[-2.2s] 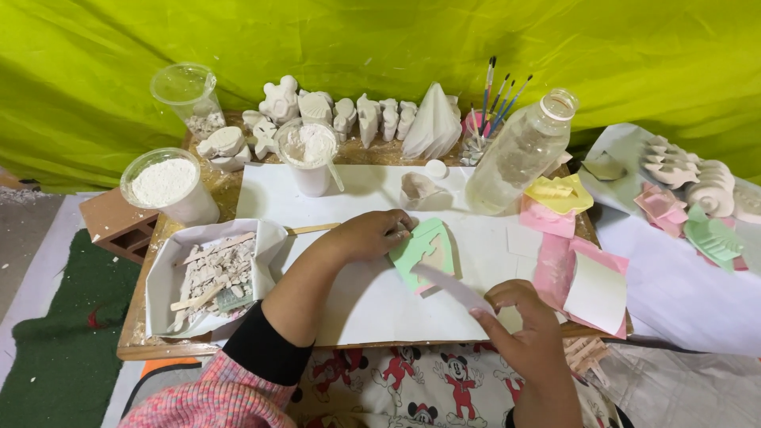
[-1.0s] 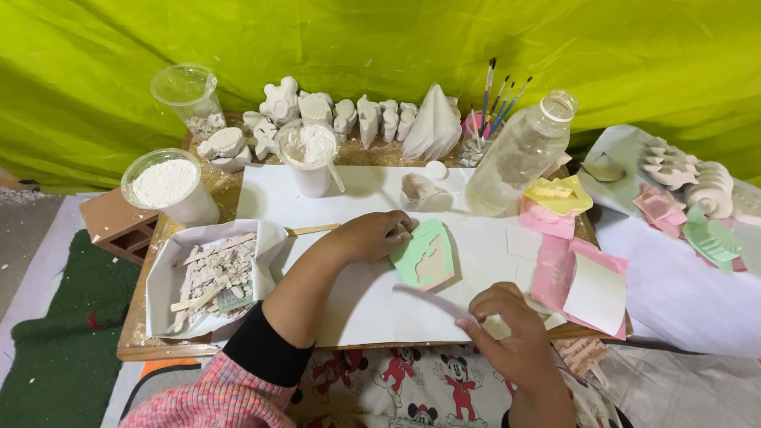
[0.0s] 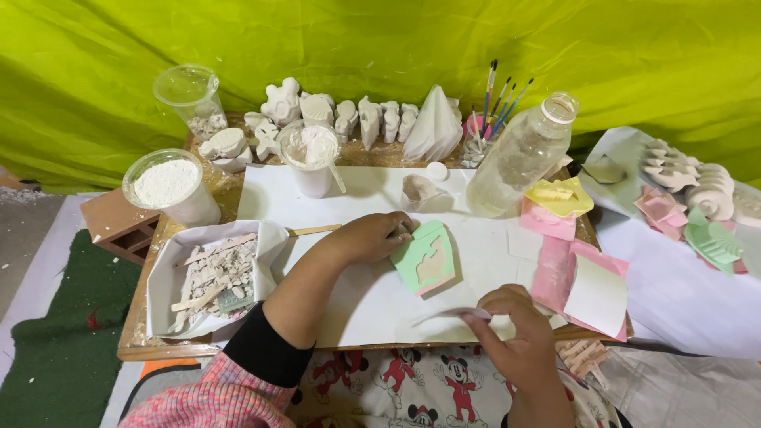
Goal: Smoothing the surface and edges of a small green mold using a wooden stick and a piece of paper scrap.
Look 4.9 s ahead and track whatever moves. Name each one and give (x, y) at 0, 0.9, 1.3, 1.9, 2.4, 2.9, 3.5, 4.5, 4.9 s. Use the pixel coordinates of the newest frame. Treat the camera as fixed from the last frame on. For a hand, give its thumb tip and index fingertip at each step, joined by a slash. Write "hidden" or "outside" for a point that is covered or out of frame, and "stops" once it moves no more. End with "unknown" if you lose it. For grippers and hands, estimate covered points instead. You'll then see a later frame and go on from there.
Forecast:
white paper strip: (452, 313) (451, 302) (449, 281) (459, 269) (455, 282) (442, 322) (450, 296) (449, 304) (473, 294)
right hand: (468, 313)/(481, 314) (476, 309)/(485, 308) (470, 311)/(480, 310) (472, 308)/(484, 310) (476, 307)/(489, 310) (469, 317)/(479, 316) (471, 306)/(483, 309) (477, 307)/(488, 314) (483, 299)/(495, 295)

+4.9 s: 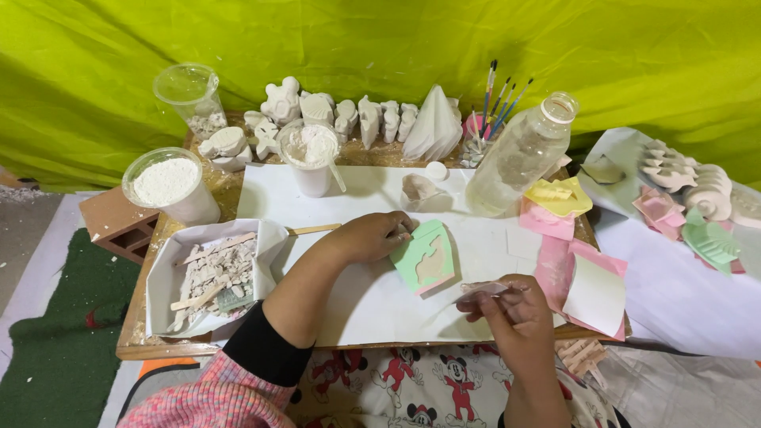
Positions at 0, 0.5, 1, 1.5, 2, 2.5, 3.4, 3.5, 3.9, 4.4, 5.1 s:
white paper strip: (472, 292) (474, 298) (468, 269) (465, 258) (462, 271) (468, 265) (474, 267) (459, 290) (467, 265) (466, 268) (445, 300)
left hand: (406, 237)/(411, 232) (406, 237)/(411, 232) (408, 239)/(412, 233) (420, 259)/(423, 228) (430, 256)/(439, 255) (427, 246)/(435, 240) (405, 234)/(415, 228) stops
right hand: (482, 298)/(494, 294) (495, 296)/(487, 291) (501, 289)/(496, 269) (488, 281)/(482, 262) (487, 283)/(471, 272) (492, 284)/(495, 280) (489, 296)/(502, 300) (485, 299)/(497, 303) (484, 298)/(495, 302) (481, 297)/(494, 306) (478, 300)/(490, 304)

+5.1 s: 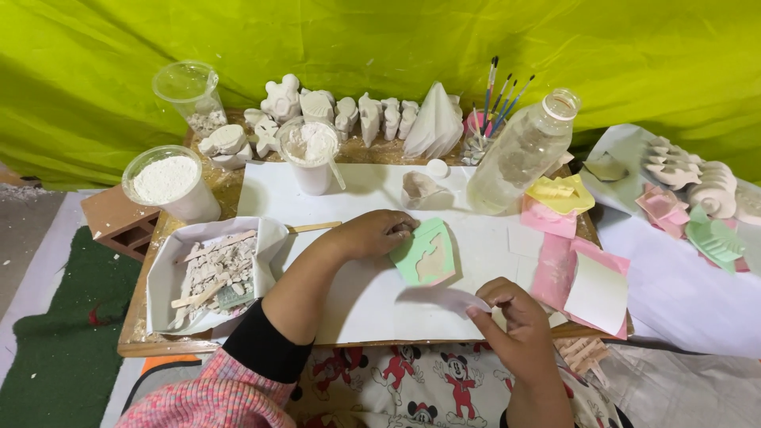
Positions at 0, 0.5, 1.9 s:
white paper strip: (445, 298) (469, 265) (469, 261)

